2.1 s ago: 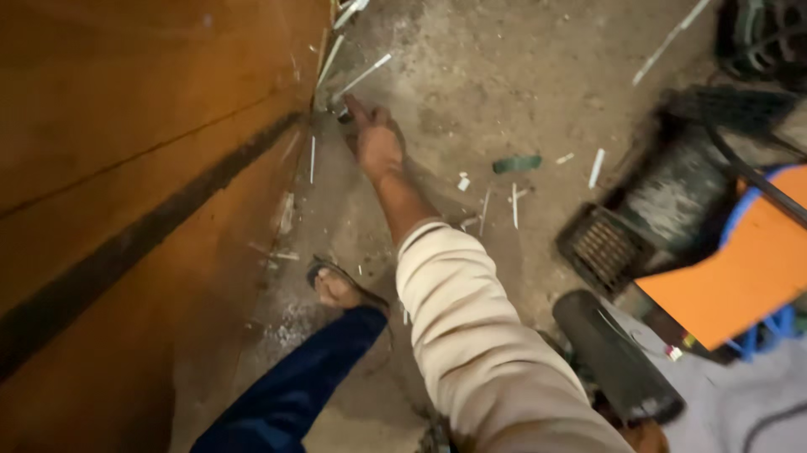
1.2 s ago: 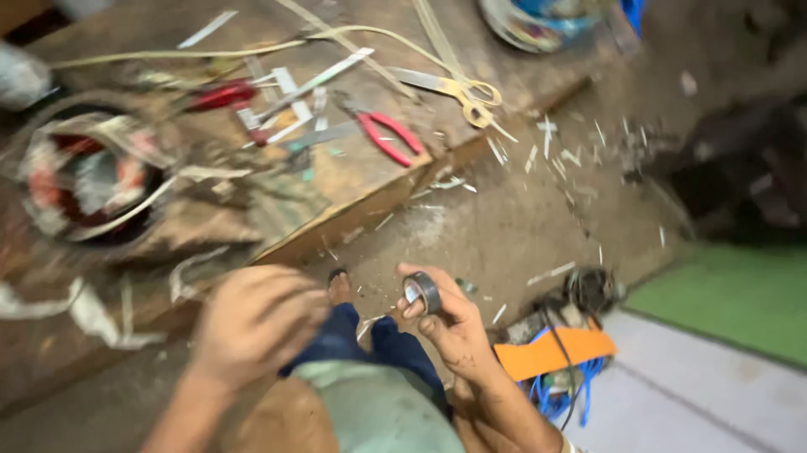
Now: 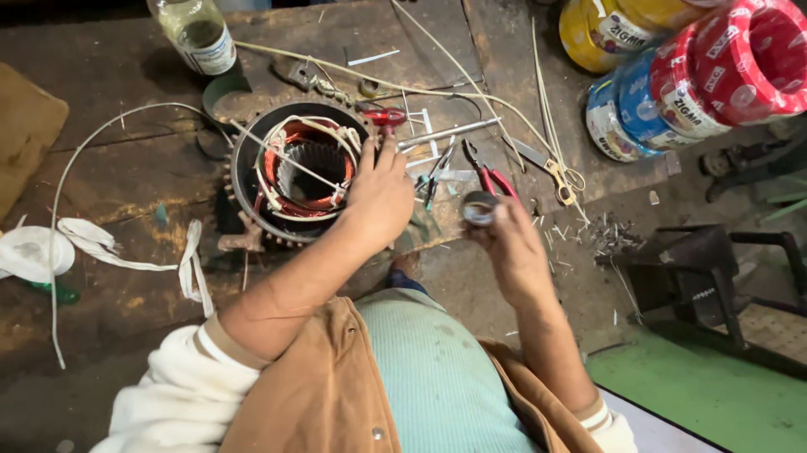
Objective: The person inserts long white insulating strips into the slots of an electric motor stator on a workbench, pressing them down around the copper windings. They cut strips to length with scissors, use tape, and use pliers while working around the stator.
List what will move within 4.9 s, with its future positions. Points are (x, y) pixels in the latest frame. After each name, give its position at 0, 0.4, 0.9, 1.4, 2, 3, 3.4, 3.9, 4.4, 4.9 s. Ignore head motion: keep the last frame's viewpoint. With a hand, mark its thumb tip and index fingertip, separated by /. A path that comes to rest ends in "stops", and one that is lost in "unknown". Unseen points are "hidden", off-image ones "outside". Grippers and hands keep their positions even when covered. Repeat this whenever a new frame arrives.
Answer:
black electrical tape roll: (478, 209) (425, 198) (419, 193) (416, 159) (405, 159) (418, 201) (414, 212) (510, 207) (528, 158) (534, 142)
left hand: (406, 190)/(400, 178) (401, 181)/(405, 155) (398, 179)/(402, 168) (398, 181)/(394, 175) (396, 179)/(395, 172) (412, 178)/(404, 168) (405, 179)/(403, 167) (410, 188)/(404, 174) (397, 175)/(395, 163) (347, 256)/(340, 247)
right hand: (501, 213)/(486, 208) (420, 206)/(422, 207) (424, 215)/(421, 200) (418, 169)/(436, 145) (422, 174)/(454, 156) (414, 202)/(410, 182) (423, 210)/(411, 197) (524, 204)/(495, 205) (521, 162)/(526, 143) (444, 203)/(430, 163)

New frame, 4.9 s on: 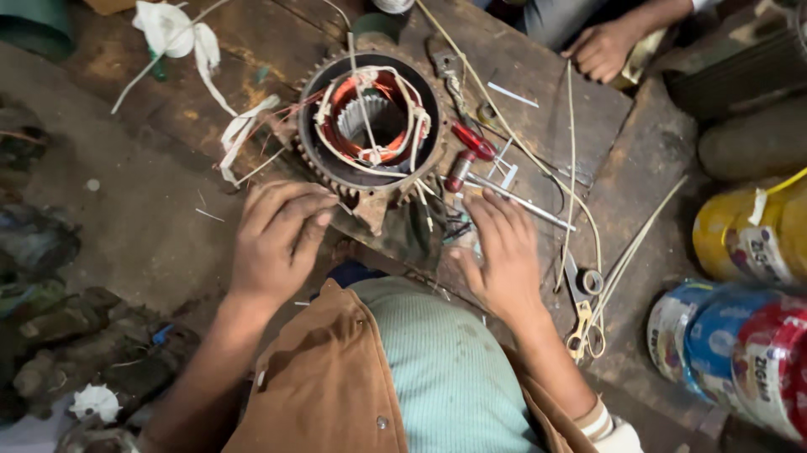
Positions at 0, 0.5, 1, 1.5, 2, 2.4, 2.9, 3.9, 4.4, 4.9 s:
long white insulating sleeve: (208, 13) (208, 13) (208, 13) (208, 13) (208, 13) hidden hidden outside (509, 297) (509, 374)
left hand: (329, 211)/(330, 197) (288, 181)/(270, 147) (205, 73)/(220, 89) (229, 12)/(249, 35) (156, 115)/(180, 102) (239, 172)/(249, 158) (283, 216)/(280, 201) (161, 58)/(156, 60) (240, 227)/(247, 206) (250, 140)/(262, 134)
right hand: (455, 252)/(471, 209) (438, 234)/(459, 187) (431, 231)/(439, 202) (375, 184)/(376, 146) (350, 251)/(358, 232) (460, 309)/(465, 307) (619, 297)/(633, 289) (448, 258)/(444, 238) (693, 349)/(649, 265) outside

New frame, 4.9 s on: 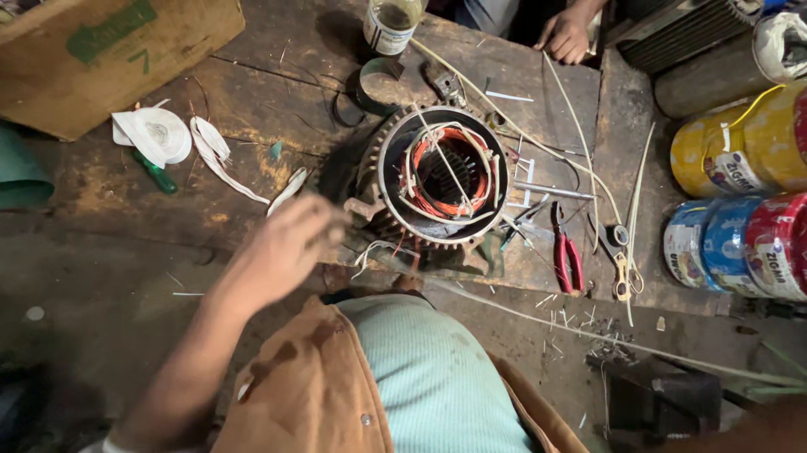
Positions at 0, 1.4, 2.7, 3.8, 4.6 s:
long white insulating sleeve: (605, 340) (538, 281) (682, 198) (601, 244) (721, 238)
gold-handled scissors: (620, 262) (620, 262) (608, 264) (597, 280) (619, 254)
left hand: (341, 232)/(343, 220) (475, 317)/(488, 301) (725, 168)/(718, 158) (599, 224)/(591, 218) (486, 186)/(511, 147)
right hand: outside (506, 311)/(511, 296) (615, 293)/(623, 278) (594, 291)/(606, 290) (684, 287)/(659, 294)

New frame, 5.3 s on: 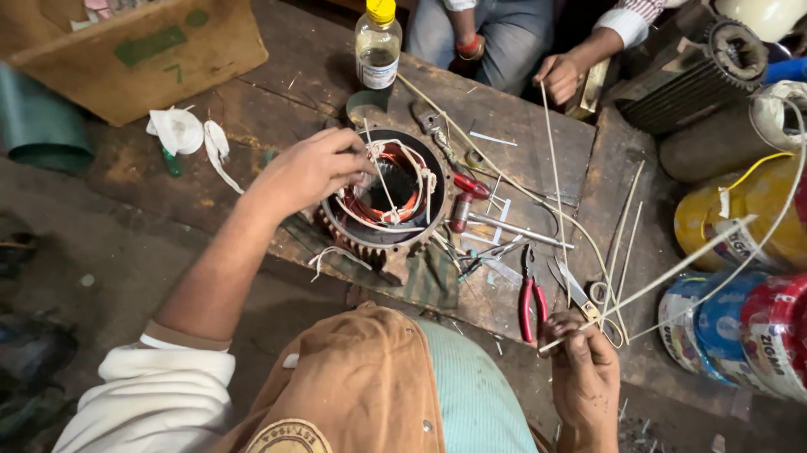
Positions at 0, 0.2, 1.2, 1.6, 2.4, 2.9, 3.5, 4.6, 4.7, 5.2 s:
long white insulating sleeve: (649, 287) (676, 327) (620, 422) (572, 442) (560, 295) (502, 155) (587, 227) (548, 196) (551, 190) (544, 157)
left hand: (357, 177)/(370, 168) (359, 171)/(375, 165) (454, 287)/(477, 277) (452, 287)/(475, 277) (436, 208)/(457, 192) (398, 144)/(408, 123) (415, 152)/(411, 151) (407, 167)/(413, 156) (408, 165)/(416, 149) (390, 154)/(394, 145)
right hand: (578, 336)/(562, 331) (584, 333)/(569, 327) (515, 333)/(543, 335) (514, 335)/(535, 341) (464, 222)/(471, 213) (427, 142)/(432, 144) (456, 165)/(459, 159) (438, 173)/(438, 184) (433, 171)/(434, 183) (428, 151)/(430, 159)

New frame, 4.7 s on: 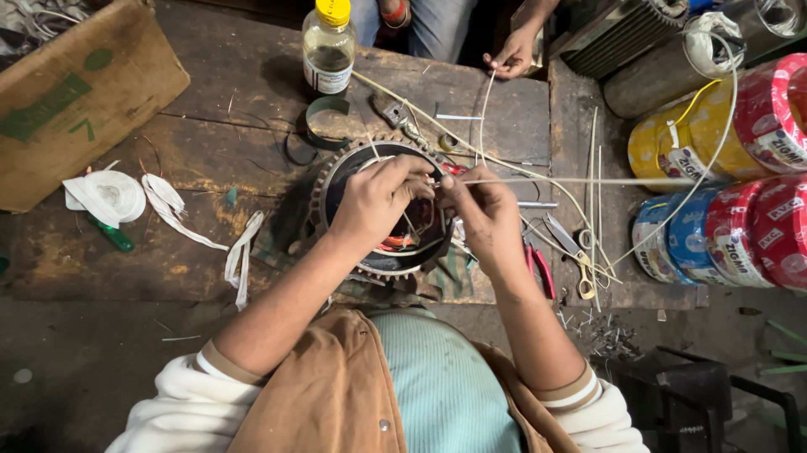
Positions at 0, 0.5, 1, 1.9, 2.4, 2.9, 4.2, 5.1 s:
long white insulating sleeve: (570, 181) (559, 152) (563, 133) (674, 243) (661, 207) hidden (414, 168) (448, 99)
left hand: (420, 185)/(428, 169) (393, 175)/(397, 166) (395, 180)/(404, 166) (422, 190)/(416, 177) (410, 190)/(421, 176) (412, 149)/(402, 144) (428, 143)/(428, 136) (431, 159)/(429, 135)
right hand: (444, 183)/(445, 194) (437, 165)/(437, 171) (432, 154)/(434, 157) (541, 204)/(539, 199) (549, 196)/(549, 201) (762, 216)/(765, 204) (467, 129)/(466, 116) (487, 146)/(491, 143)

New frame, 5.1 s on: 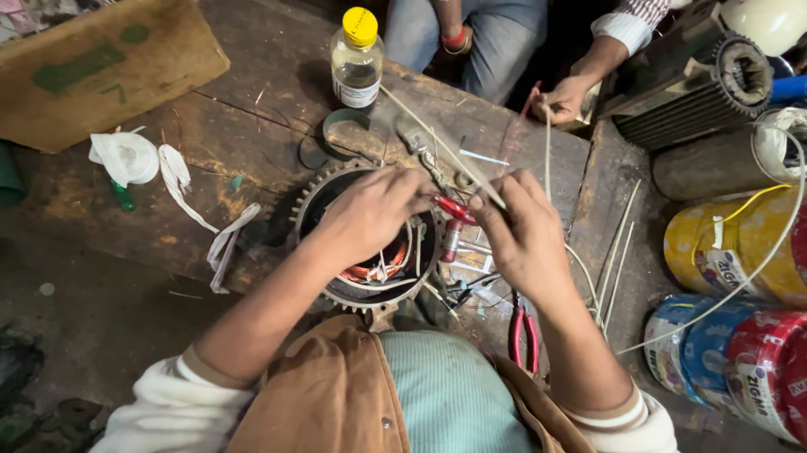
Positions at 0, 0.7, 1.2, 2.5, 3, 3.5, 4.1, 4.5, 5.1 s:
long white insulating sleeve: (444, 146) (763, 334) (703, 335) (772, 404) (753, 442) (689, 283) (719, 377) (712, 385) (630, 267)
left hand: (420, 201)/(423, 177) (377, 178)/(400, 171) (272, 150)/(274, 126) (552, 321)/(549, 301) (548, 317)/(545, 297) (444, 222)/(447, 211) (521, 276)/(517, 257) (521, 279)/(517, 263) (438, 205)/(436, 184)
right hand: (474, 204)/(480, 202) (726, 302)/(721, 309) (724, 347)/(676, 327) (623, 346)/(651, 335) (592, 334)/(624, 339) (515, 242)/(534, 235) (578, 293)/(611, 296) (566, 296)/(596, 297) (460, 223)/(469, 215)

